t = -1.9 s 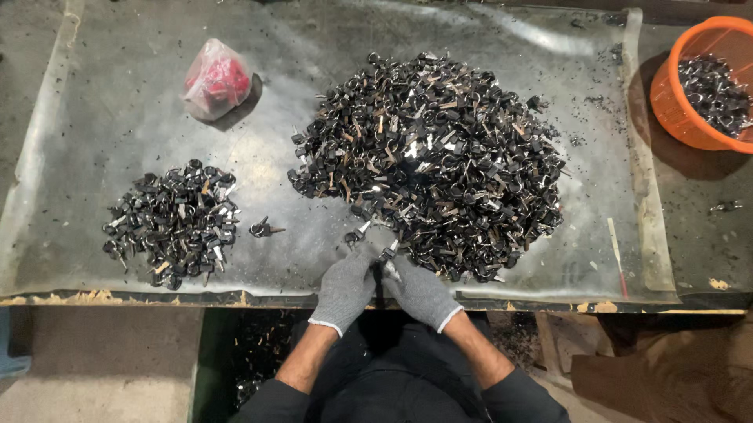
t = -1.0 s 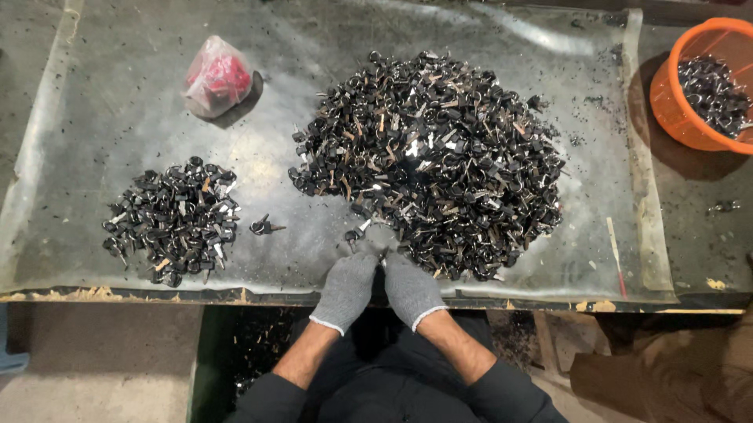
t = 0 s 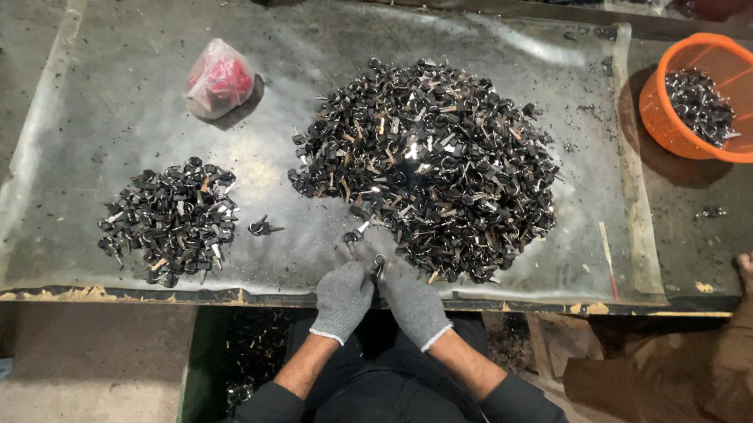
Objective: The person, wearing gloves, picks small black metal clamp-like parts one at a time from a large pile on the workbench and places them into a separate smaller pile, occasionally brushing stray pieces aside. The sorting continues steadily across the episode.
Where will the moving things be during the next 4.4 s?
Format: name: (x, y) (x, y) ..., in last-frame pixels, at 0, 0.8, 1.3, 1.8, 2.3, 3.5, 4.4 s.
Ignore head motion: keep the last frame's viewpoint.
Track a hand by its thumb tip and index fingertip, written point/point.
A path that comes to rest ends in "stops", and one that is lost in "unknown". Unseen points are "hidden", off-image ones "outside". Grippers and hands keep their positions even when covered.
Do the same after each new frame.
left hand: (367, 280)/(361, 278) (370, 268)/(366, 237) (365, 272)/(373, 251) (365, 273)/(366, 267) (369, 277)/(367, 269) (365, 273)/(369, 266) (370, 279)/(364, 277)
right hand: (387, 284)/(394, 269) (372, 300)/(378, 287) (379, 279)/(386, 254) (384, 271)/(392, 256) (388, 275)/(390, 267) (387, 274)/(393, 262) (398, 290)/(401, 274)

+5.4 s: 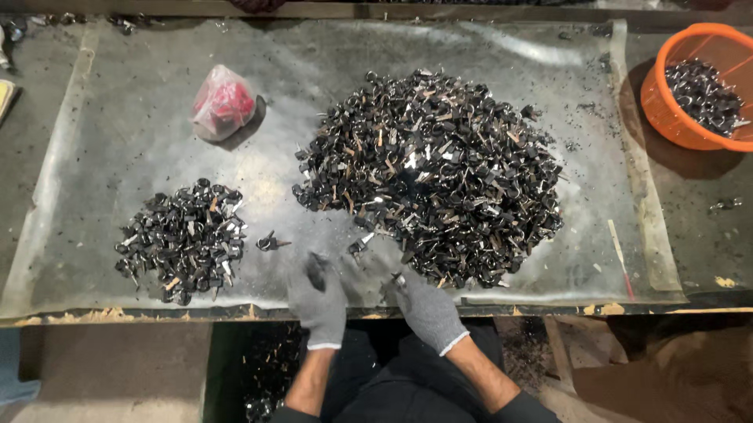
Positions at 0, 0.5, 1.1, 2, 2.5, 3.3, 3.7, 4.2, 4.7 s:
black-headed keys on a ring: (315, 273) (251, 259) stops
black-headed keys on a ring: (359, 246) (369, 266) (380, 271) (384, 269) (384, 268) (383, 267) (378, 264) (385, 263) (387, 267)
left hand: (328, 262)/(314, 260) (375, 283)/(367, 254) (370, 284)/(372, 275) (370, 283)/(373, 271) (370, 279)/(370, 270) (372, 281)/(372, 274) (371, 286)/(372, 280) (372, 280)/(377, 275) (373, 283)/(376, 275)
right hand: (397, 293)/(406, 268) (400, 295)/(405, 287) (384, 287)/(394, 277) (400, 286)/(399, 278) (393, 289)/(395, 281) (400, 283)/(396, 252) (390, 286)/(391, 256) (389, 287)/(395, 272) (392, 291)/(394, 280)

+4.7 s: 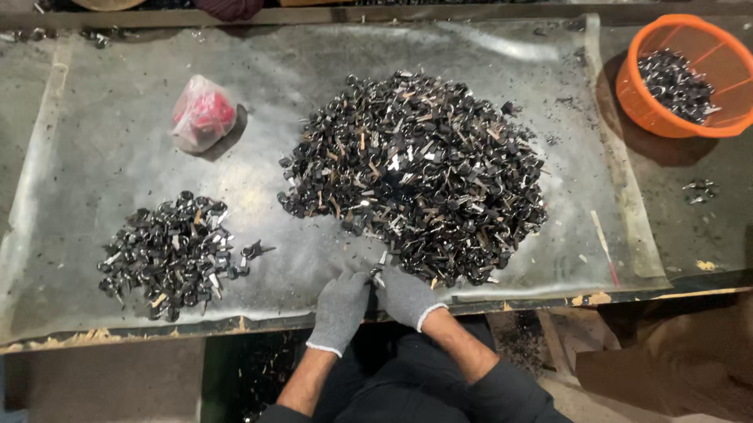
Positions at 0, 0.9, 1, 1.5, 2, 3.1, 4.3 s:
left hand: (363, 287)/(366, 279) (364, 285)/(376, 263) (364, 286)/(376, 263) (366, 288)/(364, 279) (366, 290)/(364, 280) (367, 279)/(369, 263) (359, 281)/(362, 262)

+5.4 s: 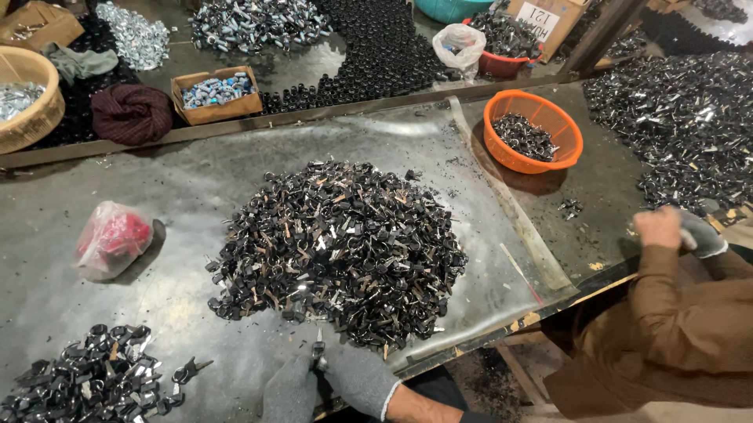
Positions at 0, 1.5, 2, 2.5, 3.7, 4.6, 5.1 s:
black-headed keys on a ring: (319, 350) (311, 348) (311, 350) (320, 369) (322, 360) (322, 359) (198, 392)
left hand: (312, 371)/(313, 347) (312, 373)/(315, 347) (311, 376)/(306, 354) (317, 377)/(308, 380) (314, 372)/(306, 373) (309, 378)/(307, 378) (266, 356)/(253, 348)
right hand: (332, 374)/(339, 364) (332, 371)/(331, 357) (322, 387)/(322, 366) (340, 378)/(343, 354) (331, 375)/(336, 352) (334, 369)/(341, 362) (331, 378)/(332, 357)

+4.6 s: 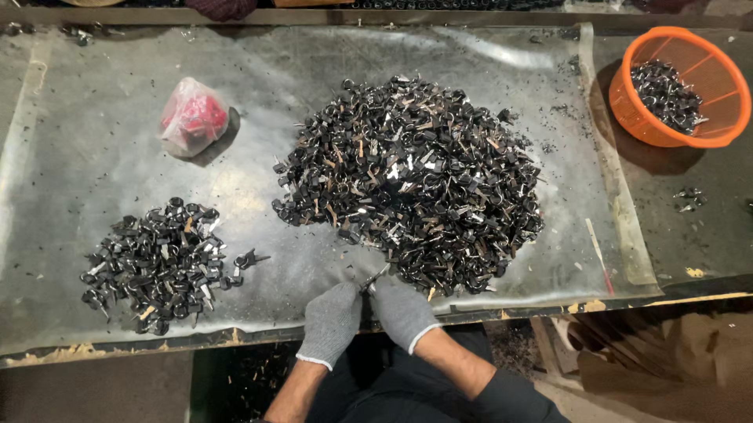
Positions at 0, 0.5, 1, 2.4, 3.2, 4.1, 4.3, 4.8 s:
black-headed keys on a ring: (368, 284) (256, 282) (229, 271) stops
black-headed keys on a ring: (248, 260) (248, 260) (376, 305) (363, 279) (365, 278) (370, 282) (369, 285) (370, 273)
small metal lock cylinder: (372, 290) (379, 296) (392, 312) (391, 279) hidden (382, 280) (378, 291) (374, 285)
left hand: (355, 299)/(353, 298) (321, 270)/(310, 259) (377, 306)/(378, 292) (358, 296)/(351, 264) (361, 293)/(362, 284) stops
right hand: (379, 298)/(387, 294) (376, 307)/(380, 287) (387, 320)/(385, 294) (390, 296)/(400, 280) (393, 294)/(390, 283) (386, 297)/(393, 284) (384, 299)/(387, 280) (382, 297)/(384, 283)

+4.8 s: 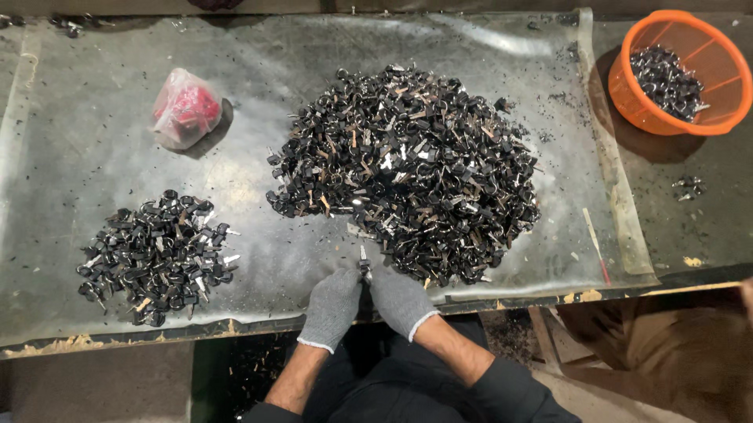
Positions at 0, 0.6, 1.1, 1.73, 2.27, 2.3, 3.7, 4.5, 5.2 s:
black-headed keys on a ring: (365, 264) (366, 265) (365, 267) (366, 281) (372, 273) (371, 271) (352, 275) (355, 271) (354, 265)
left hand: (357, 285)/(356, 278) (356, 286)/(358, 273) (353, 287)/(349, 267) (357, 292)/(356, 290) (361, 291)/(353, 293) (359, 291)/(352, 293) (353, 291)/(348, 277) (353, 290)/(354, 283) (349, 292)/(360, 271)

